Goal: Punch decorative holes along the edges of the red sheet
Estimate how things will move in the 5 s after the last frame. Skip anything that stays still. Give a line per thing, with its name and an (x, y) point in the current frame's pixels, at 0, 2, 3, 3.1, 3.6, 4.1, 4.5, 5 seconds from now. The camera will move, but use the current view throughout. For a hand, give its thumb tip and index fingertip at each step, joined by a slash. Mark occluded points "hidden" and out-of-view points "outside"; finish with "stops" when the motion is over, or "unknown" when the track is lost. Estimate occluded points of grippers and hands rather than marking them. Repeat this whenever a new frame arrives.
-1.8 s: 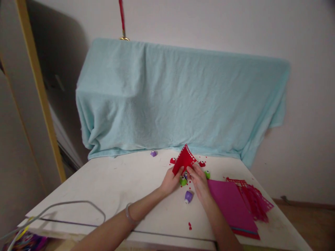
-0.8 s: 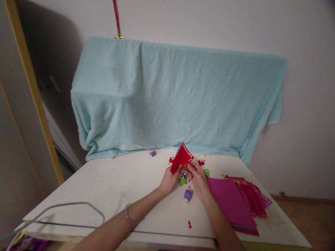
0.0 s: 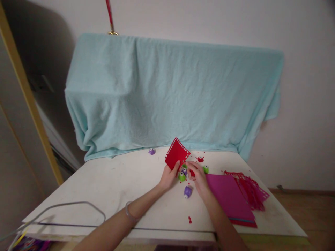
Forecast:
red craft punch: (192, 173) (193, 172) (191, 166) (191, 165) (191, 163) (192, 164) (195, 164) (189, 166)
left hand: (179, 162)/(180, 171) (182, 164)/(182, 172) (179, 162)/(178, 169) (180, 161)/(179, 168) (184, 164)/(181, 166) (179, 159)/(177, 164) stops
right hand: (188, 164)/(187, 165) (190, 165)/(191, 168) (195, 163)/(190, 158) (194, 161)/(190, 157) (188, 163)/(189, 159) (189, 162)/(188, 162) (190, 163)/(193, 160) (185, 166)/(185, 167)

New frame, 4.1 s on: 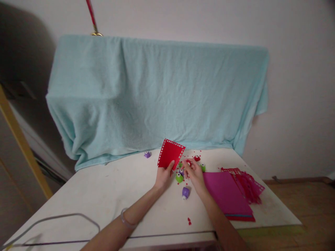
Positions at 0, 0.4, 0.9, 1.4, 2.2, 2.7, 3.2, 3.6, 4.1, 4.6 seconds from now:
red paper sheet with punched edges: (171, 155) (174, 156) (173, 155) (171, 154) (172, 155) (173, 156) (177, 156) (179, 158) stops
left hand: (175, 161)/(173, 166) (175, 162)/(174, 167) (175, 162)/(174, 167) (174, 162)/(173, 167) (175, 163)/(175, 164) (176, 163)/(176, 164) (176, 164)/(177, 167) stops

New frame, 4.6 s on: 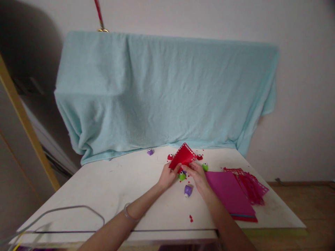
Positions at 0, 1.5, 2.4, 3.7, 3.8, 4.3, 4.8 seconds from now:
red paper sheet with punched edges: (183, 156) (179, 153) stops
left hand: (180, 164)/(182, 165) (178, 162)/(179, 168) stops
right hand: (184, 166)/(184, 164) (183, 166)/(182, 165) (184, 164)/(186, 165) (191, 160)/(190, 161) (191, 160)/(190, 161) (189, 160)/(188, 162) (189, 161)/(188, 163)

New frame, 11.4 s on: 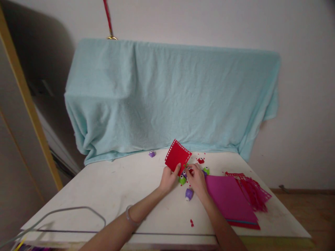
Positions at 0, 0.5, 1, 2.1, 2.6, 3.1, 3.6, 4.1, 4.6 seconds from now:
red paper sheet with punched edges: (178, 157) (178, 157) (178, 157) (174, 154) (176, 155) (164, 155) (171, 152) stops
purple craft punch: (152, 154) (152, 154) (152, 154) (152, 154) (150, 152) (156, 135) (192, 158) (187, 161) (184, 163)
right hand: (187, 168)/(187, 168) (188, 169)/(187, 167) (190, 169)/(188, 167) (190, 165)/(187, 161) (148, 154)/(152, 153) (148, 140)/(152, 137) (188, 161)/(191, 155) (185, 163)/(186, 161) (183, 166)/(184, 163)

